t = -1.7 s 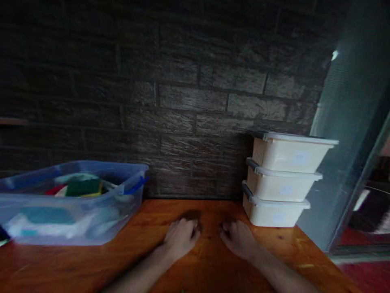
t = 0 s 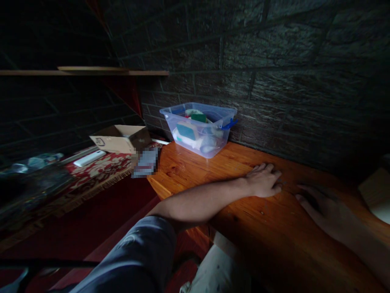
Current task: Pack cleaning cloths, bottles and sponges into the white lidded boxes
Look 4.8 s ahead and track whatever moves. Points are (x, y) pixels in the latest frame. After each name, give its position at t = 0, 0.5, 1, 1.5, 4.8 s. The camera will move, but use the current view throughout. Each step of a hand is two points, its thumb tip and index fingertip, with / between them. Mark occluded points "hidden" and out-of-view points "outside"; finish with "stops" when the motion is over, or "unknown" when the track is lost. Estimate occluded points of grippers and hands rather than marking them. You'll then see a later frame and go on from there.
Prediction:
white plastic storage box: outside outside outside outside (274, 179)
left hand: (283, 186)/(280, 177) (282, 184)/(279, 178) (311, 151)/(314, 152) unknown
right hand: (300, 198)/(297, 187) (299, 194)/(296, 188) (370, 191)/(358, 176) unknown

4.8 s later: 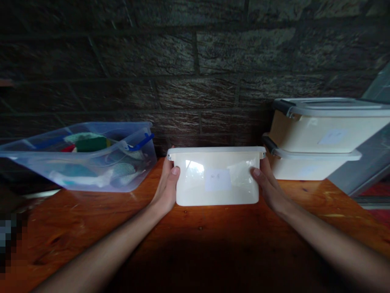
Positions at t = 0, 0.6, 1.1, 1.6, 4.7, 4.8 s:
white box lid with grey handle: (217, 150) (217, 149) (216, 149) (217, 150) (216, 165) (216, 167)
right hand: (253, 169)/(252, 148) (259, 166)/(251, 149) (261, 165)/(250, 149) (261, 165)/(250, 151) (264, 160)/(253, 148) (257, 159)/(254, 148)

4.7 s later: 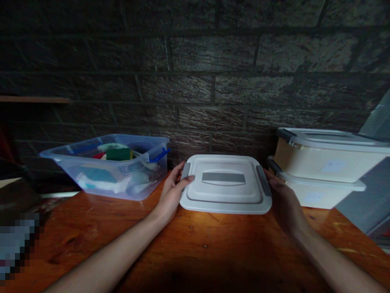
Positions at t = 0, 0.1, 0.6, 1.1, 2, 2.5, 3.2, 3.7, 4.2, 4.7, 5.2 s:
white plastic storage box: hidden hidden (229, 224) (228, 220) (226, 211) (231, 202) stops
white box lid with grey handle: (225, 182) (225, 184) (227, 189) (227, 187) (223, 179) (223, 178) (258, 150) outside (357, 258) (354, 262) (309, 251)
left hand: (192, 176)/(188, 162) (194, 177)/(194, 169) (194, 179)/(196, 177) (193, 181)/(193, 188) (188, 178)/(192, 171) (182, 169)/(190, 169) (209, 136)/(213, 127) (319, 218)/(345, 220) (281, 242)/(300, 249) (282, 252)/(292, 255) (182, 200)/(195, 193)
right hand: (270, 181)/(260, 169) (264, 180)/(260, 169) (261, 181)/(257, 178) (261, 186)/(252, 180) (263, 183)/(251, 187) (266, 180)/(257, 172) (325, 154)/(312, 137) outside outside outside (309, 228)/(295, 215)

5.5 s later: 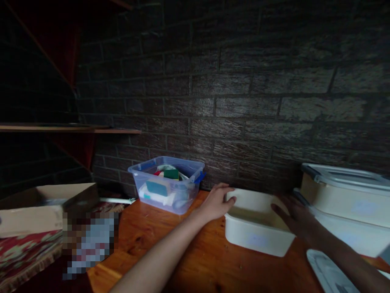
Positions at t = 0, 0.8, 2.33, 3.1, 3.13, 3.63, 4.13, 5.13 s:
pale green cleaning cloth: (166, 168) (166, 168) hidden (192, 135) (196, 136) (255, 183) (269, 183) (250, 179)
left hand: (233, 201)/(236, 192) (224, 202)/(229, 195) unknown
right hand: (273, 205)/(273, 193) (264, 207)/(263, 196) (203, 171)/(203, 170) (217, 150)/(227, 125) (217, 150)/(226, 125) (266, 140)/(261, 149) (300, 137)/(293, 148) (292, 153)/(289, 161)

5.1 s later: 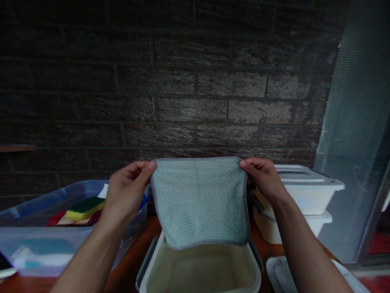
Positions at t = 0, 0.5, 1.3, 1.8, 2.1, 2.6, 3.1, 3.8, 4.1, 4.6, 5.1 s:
pale green cleaning cloth: (200, 202) (200, 199) (206, 208) (201, 204) (200, 202) (205, 200) (213, 197) (212, 197) (215, 211) (224, 249) (206, 238)
left hand: (156, 166)/(156, 166) (157, 165)/(158, 167) (154, 165)/(152, 167) (157, 164)/(155, 165) (156, 165)/(154, 165) (159, 166)/(158, 168) (167, 169)/(165, 171) (164, 170)/(163, 171) (176, 176)/(173, 177) (208, 197)/(208, 225) (193, 206)/(202, 189)
right hand: (240, 164)/(240, 171) (239, 161)/(239, 167) (245, 158)/(245, 162) (240, 159)/(240, 164) (242, 159)/(241, 165) (244, 158)/(243, 163) (249, 156)/(249, 159) (247, 158)/(248, 165) (236, 172)/(239, 180) (208, 215)/(211, 229) (210, 215)/(202, 188)

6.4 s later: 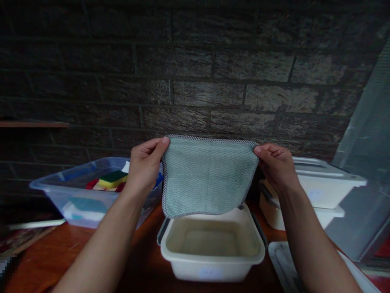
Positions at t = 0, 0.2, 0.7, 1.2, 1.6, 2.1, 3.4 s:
pale green cleaning cloth: (208, 175) (216, 177) (222, 175) (225, 176) (215, 172) (215, 174) (194, 199)
left hand: (169, 142)/(172, 141) (173, 144)/(176, 144) (176, 145)/(180, 146) (177, 145)/(180, 148) (171, 143)/(173, 142) (169, 142)/(172, 144) (194, 158)/(194, 168)
right hand: (255, 149)/(257, 152) (263, 144)/(265, 147) (267, 142)/(268, 144) (268, 143)/(271, 143) (264, 142)/(263, 146) (261, 143)/(260, 147) (224, 208)/(219, 199)

